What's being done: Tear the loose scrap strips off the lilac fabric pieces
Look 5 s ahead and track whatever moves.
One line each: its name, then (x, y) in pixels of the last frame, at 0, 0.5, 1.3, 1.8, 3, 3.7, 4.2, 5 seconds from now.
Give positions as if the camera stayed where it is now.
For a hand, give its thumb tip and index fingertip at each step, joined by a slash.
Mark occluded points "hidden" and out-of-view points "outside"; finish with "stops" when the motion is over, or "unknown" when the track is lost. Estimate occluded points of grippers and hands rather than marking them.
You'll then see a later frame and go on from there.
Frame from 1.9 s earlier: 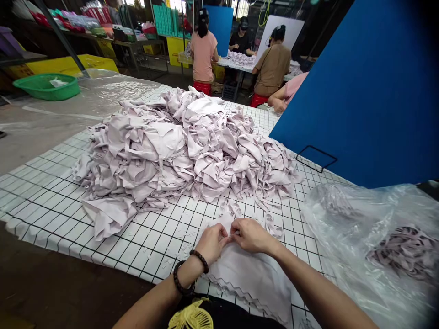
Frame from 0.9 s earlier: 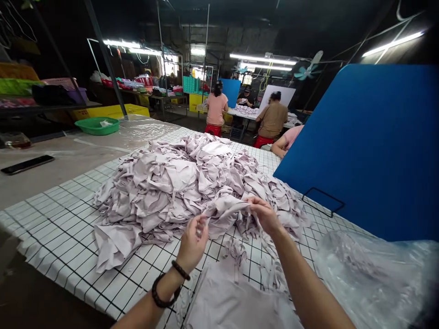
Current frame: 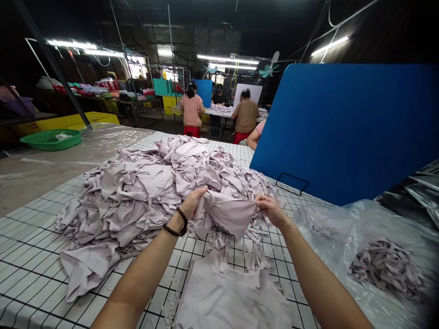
lilac scalloped camisole top: (230, 213) (222, 213) (217, 238) (230, 231) (228, 231) (224, 232) (214, 201) (242, 206)
left hand: (207, 188)/(210, 191) (221, 192)/(217, 194) (211, 235)/(209, 230) (199, 206)/(202, 209) (205, 204)/(205, 201) (231, 199)/(228, 200) (196, 167)/(195, 167) (210, 176)/(208, 181)

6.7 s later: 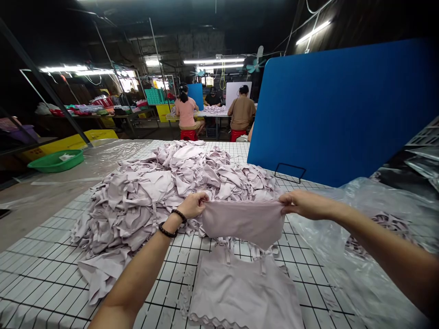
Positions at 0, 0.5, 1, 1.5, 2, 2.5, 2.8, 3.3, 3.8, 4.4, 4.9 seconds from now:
lilac scalloped camisole top: (244, 221) (245, 217) (247, 221) (255, 211) (258, 185) (246, 278) (248, 294) (251, 293) (247, 292) (245, 290) (246, 287)
left hand: (201, 206)/(208, 202) (210, 215)/(213, 210) (211, 219)/(212, 210) (215, 195)/(219, 185) (223, 171)/(228, 165) (198, 277)/(208, 276) (197, 299)/(207, 299) (256, 305)/(266, 303) (281, 271)/(277, 258) (281, 268)/(275, 254) (281, 266)/(275, 255)
right hand: (280, 211)/(289, 213) (276, 208)/(279, 206) (275, 207)/(279, 204) (294, 204)/(301, 204) (299, 180)/(307, 182) (302, 321)/(300, 326) outside (288, 259)/(283, 256) (264, 221)/(264, 221) (284, 204)/(281, 212) (286, 194)/(291, 212)

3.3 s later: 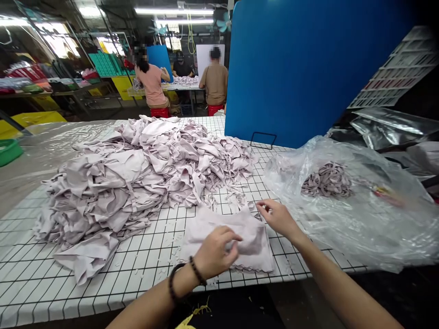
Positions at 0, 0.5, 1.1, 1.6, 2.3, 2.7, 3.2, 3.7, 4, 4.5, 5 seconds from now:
left hand: (234, 244)/(242, 241) (254, 218)/(252, 211) (254, 216)/(250, 208) (254, 214)/(250, 209) (253, 213)/(250, 209) (252, 214)/(249, 208) (252, 214)/(249, 208) (246, 205)/(252, 210) (244, 205)/(249, 208) (244, 203)/(251, 205) (242, 229)/(238, 224)
right hand: (259, 208)/(255, 207) (240, 185)/(240, 184) (256, 168)/(254, 174) (257, 157)/(261, 172) (257, 166)/(264, 170) (269, 199)/(277, 196) (267, 192)/(266, 193) (257, 196)/(259, 200) (247, 218)/(243, 217) (245, 214)/(248, 218) (243, 218)/(244, 216)

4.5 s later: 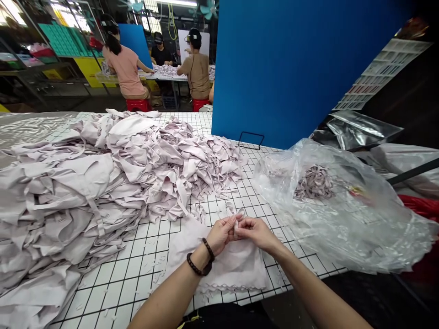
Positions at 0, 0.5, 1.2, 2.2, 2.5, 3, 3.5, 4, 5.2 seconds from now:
lilac scalloped camisole top: (218, 256) (218, 255) (218, 257) (216, 258) (217, 259) (216, 260) (215, 259) (217, 259) (208, 259)
left hand: (236, 216)/(243, 216) (233, 245)/(229, 238) (232, 244)/(226, 244) (231, 242)/(227, 244) (232, 243)/(228, 244) (229, 242)/(227, 245) (233, 242)/(229, 244) (235, 249)/(228, 239) (195, 226)/(196, 222)
right hand: (237, 229)/(240, 232) (235, 233)/(235, 229) (231, 239)/(230, 238) (234, 238)/(235, 241) (235, 239)/(235, 242) (239, 242)/(234, 245) (230, 226)/(234, 227) (232, 202)/(240, 208) (181, 186)/(179, 187)

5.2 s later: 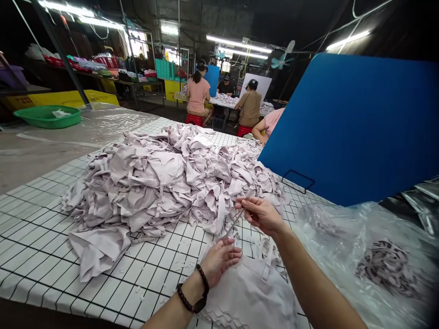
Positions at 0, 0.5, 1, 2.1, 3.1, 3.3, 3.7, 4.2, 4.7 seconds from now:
lilac scalloped camisole top: (247, 288) (252, 299) (257, 299) (252, 300) (248, 296) (248, 296) (246, 297) (248, 295) (251, 291)
left hand: (233, 245)/(232, 242) (231, 233)/(239, 241) (242, 246)/(241, 248) (231, 262)/(229, 253) (229, 259)/(225, 260) (228, 259)/(225, 260) (227, 260)/(225, 261) (230, 262)/(225, 259) (231, 261)/(232, 248)
right hand: (243, 203)/(236, 201) (244, 232)/(233, 224) (247, 233)/(237, 226) (235, 252)/(234, 258) (232, 253)/(231, 257) (231, 253)/(231, 258) (233, 255)/(233, 259) (242, 238)/(237, 240) (237, 219)/(237, 215)

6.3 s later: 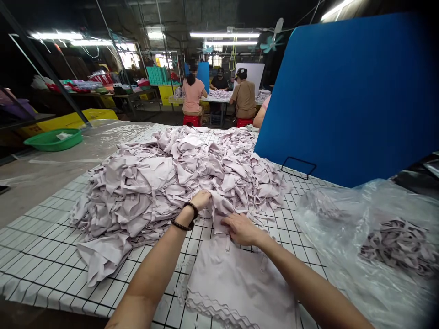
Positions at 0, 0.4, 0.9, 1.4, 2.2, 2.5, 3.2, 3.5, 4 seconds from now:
lilac scalloped camisole top: (222, 212) (227, 209) (222, 210) (231, 216) (239, 185) (249, 185) (241, 211) (243, 210) (244, 215)
left hand: (209, 194)/(213, 199) (214, 200)/(212, 190) (201, 192)/(209, 188) (217, 193)/(223, 194) (209, 162)/(210, 161) (219, 176)/(219, 183) (214, 197)/(211, 193) (218, 203)/(210, 200) (208, 192)/(202, 188)
right hand: (231, 232)/(222, 228) (242, 227)/(242, 227) (246, 235)/(247, 237) (260, 222)/(257, 230) (273, 193)/(273, 198) (291, 178)/(294, 181) (280, 219)/(277, 217) (279, 216)/(279, 214) (282, 213)/(279, 215)

